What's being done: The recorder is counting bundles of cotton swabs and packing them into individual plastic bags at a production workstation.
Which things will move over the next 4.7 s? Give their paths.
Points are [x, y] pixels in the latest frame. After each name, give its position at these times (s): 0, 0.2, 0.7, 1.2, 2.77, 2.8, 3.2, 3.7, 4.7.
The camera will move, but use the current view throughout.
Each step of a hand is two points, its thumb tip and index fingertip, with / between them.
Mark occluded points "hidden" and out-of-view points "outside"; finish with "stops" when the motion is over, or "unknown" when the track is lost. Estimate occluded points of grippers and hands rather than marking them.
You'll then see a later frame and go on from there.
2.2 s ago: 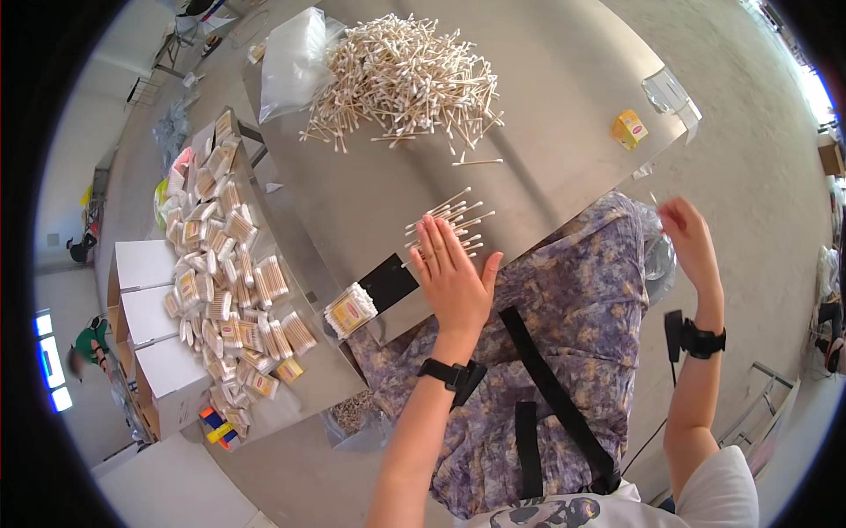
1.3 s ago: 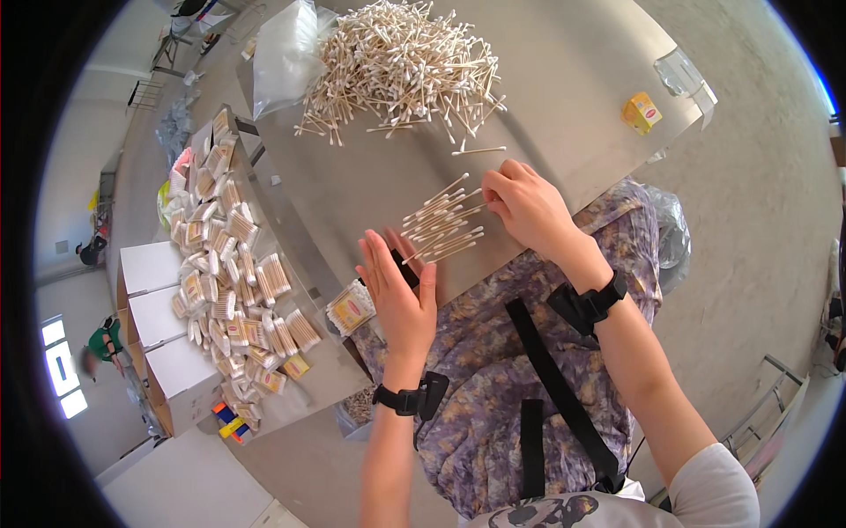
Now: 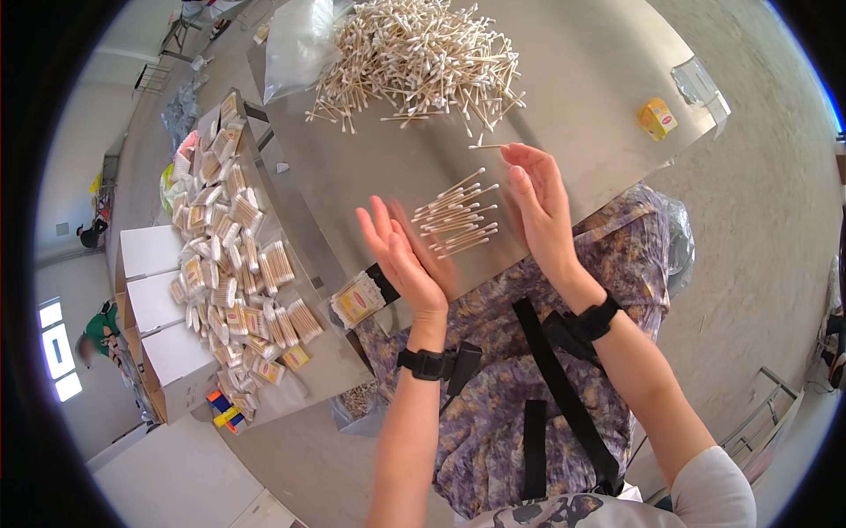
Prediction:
left hand: [391, 230]/[361, 204] [375, 223]/[356, 201] unknown
right hand: [513, 166]/[510, 148] [503, 166]/[493, 145] [482, 173]/[465, 152] [487, 168]/[461, 150] [511, 201]/[493, 205] [514, 203]/[495, 210] [506, 227]/[500, 241] [510, 228]/[497, 239] [505, 221]/[491, 230]

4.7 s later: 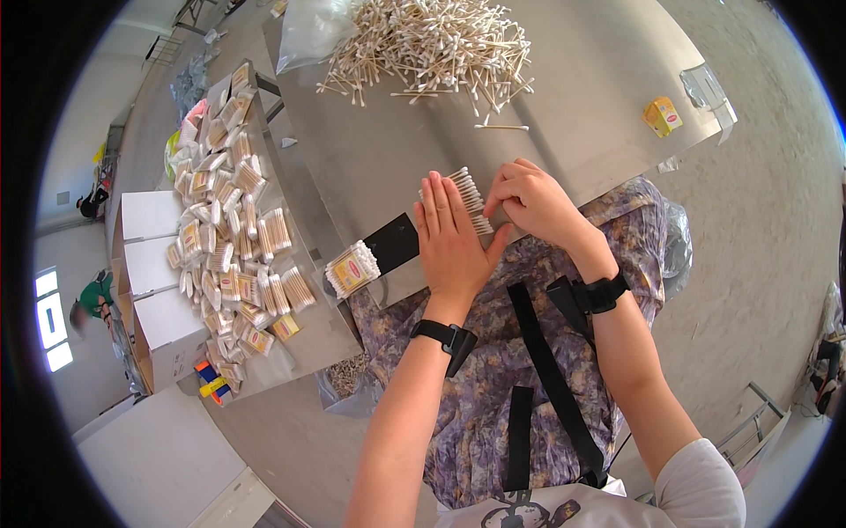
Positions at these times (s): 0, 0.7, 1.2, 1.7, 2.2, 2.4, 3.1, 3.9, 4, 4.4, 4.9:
row of cotton swabs: hidden [471, 207] hidden hidden hidden hidden [457, 217] [451, 219] [450, 219] [447, 220] [438, 225]
small bunch of cotton swabs: hidden hidden hidden [463, 183] [460, 179] [460, 176] [459, 150] [457, 149] [456, 149] [455, 149] [481, 145]
right hand: [507, 203]/[493, 211] [509, 197]/[490, 203] [508, 195]/[487, 196] [506, 191]/[485, 189] [492, 186]/[483, 187] [476, 184]/[470, 183] [474, 162]/[474, 138] [438, 170]/[451, 154] [439, 175]/[452, 151] [470, 172]/[473, 146] [447, 191]/[429, 153]

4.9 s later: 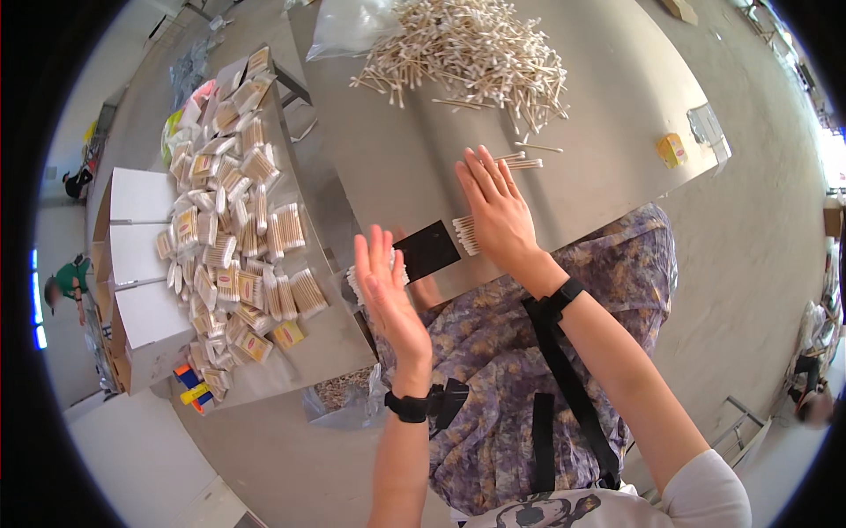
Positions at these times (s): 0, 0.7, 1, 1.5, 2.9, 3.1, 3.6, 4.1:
row of cotton swabs: [468, 235] [432, 244] [421, 250] [415, 255] hidden hidden hidden hidden
bag of cotton swabs with yellow label: [357, 282] [357, 282] [386, 271] [394, 268] [391, 272] [386, 273] [372, 276] [327, 312]
left hand: [361, 277]/[360, 232] [367, 250]/[360, 215] [344, 251]/[345, 247] [363, 240]/[373, 261] [387, 296]/[371, 256] [388, 294]/[378, 258] [386, 272]/[374, 248] [334, 286]/[325, 285]
right hand: [476, 202]/[463, 163] [432, 209]/[414, 175] [421, 214]/[402, 181] [414, 218]/[394, 188] [424, 207]/[402, 197] [354, 274]/[350, 237] [478, 255]/[458, 236] [464, 268]/[446, 258]

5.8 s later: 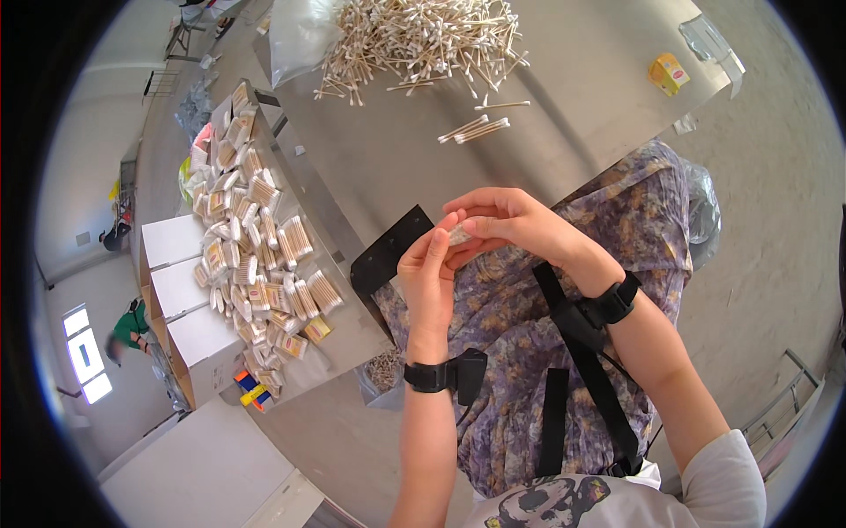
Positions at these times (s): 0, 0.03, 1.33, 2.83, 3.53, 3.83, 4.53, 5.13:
bag of cotton swabs with yellow label: [459, 236] [460, 237] [456, 207] [462, 198] [453, 221] [451, 236] [458, 222] [454, 228]
left hand: [442, 230]/[450, 213] [442, 231]/[451, 213] [422, 246]/[410, 228] [439, 245]/[413, 230] [429, 257]/[407, 233] [448, 248]/[438, 227] [440, 232]/[437, 223] [437, 236]/[434, 222]
right hand: [463, 220]/[446, 211] [464, 220]/[447, 210] [452, 258]/[427, 216] [456, 247]/[440, 207] [450, 250]/[437, 196] [462, 261]/[431, 212] [461, 232]/[438, 211] [456, 230]/[454, 223]

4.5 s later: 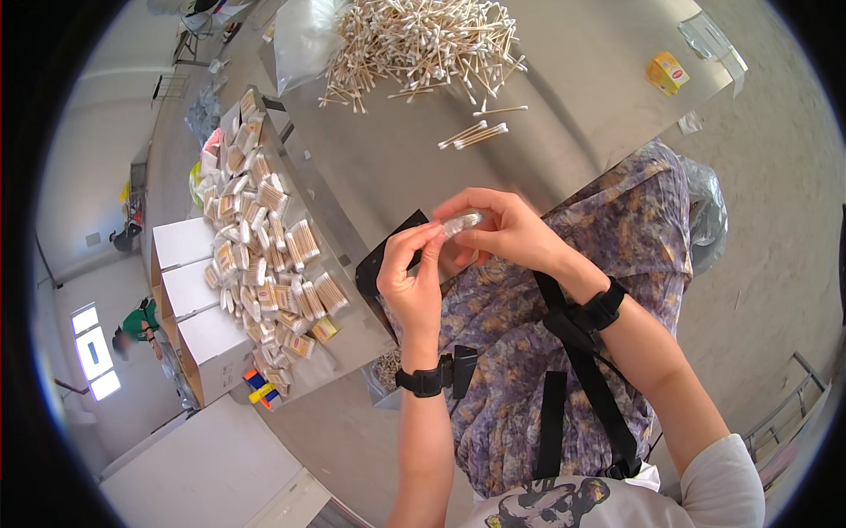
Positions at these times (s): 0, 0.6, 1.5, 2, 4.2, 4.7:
bag of cotton swabs with yellow label: [459, 226] [455, 232] [442, 228] [443, 239] stops
left hand: [441, 236]/[438, 227] [439, 240]/[436, 225] [423, 235]/[432, 227] [434, 242]/[429, 227] [452, 245]/[441, 233] [431, 239]/[437, 228]
right hand: [462, 236]/[440, 215] [456, 233]/[455, 226] [453, 224]/[455, 211] [457, 227]/[452, 223] stops

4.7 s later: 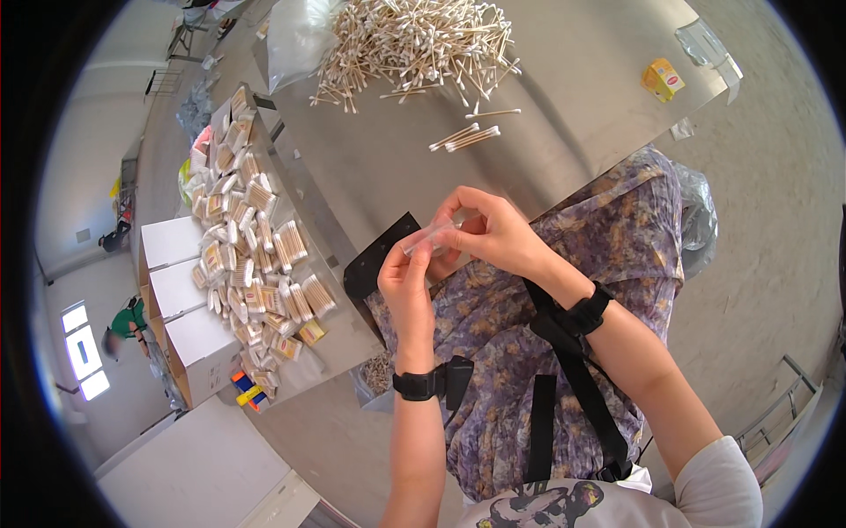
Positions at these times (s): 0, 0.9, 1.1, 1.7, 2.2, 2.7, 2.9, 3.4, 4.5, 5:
bag of cotton swabs with yellow label: [432, 239] [432, 238] [434, 245] [436, 232] [449, 244] [242, 308] [215, 318] stops
empty clear plastic bag: hidden hidden hidden hidden [298, 370] [298, 370] [298, 370] [298, 370] [302, 365] [386, 275]
left hand: [422, 241]/[428, 229] [423, 249]/[414, 231] [416, 253]/[411, 237] [418, 240]/[415, 229] [440, 252]/[435, 250] [240, 342]/[245, 328] [228, 346]/[229, 342] [362, 311]/[353, 300] [307, 365]/[305, 362] [411, 291]/[414, 287]
right hand: [441, 236]/[445, 226] [436, 232]/[435, 224] [434, 238]/[435, 233] [444, 228]/[444, 225] [459, 223]/[462, 223] [459, 221]/[458, 226] [456, 228]/[455, 231] [460, 226]/[459, 231] [462, 222]/[460, 227] [431, 299]/[416, 280]

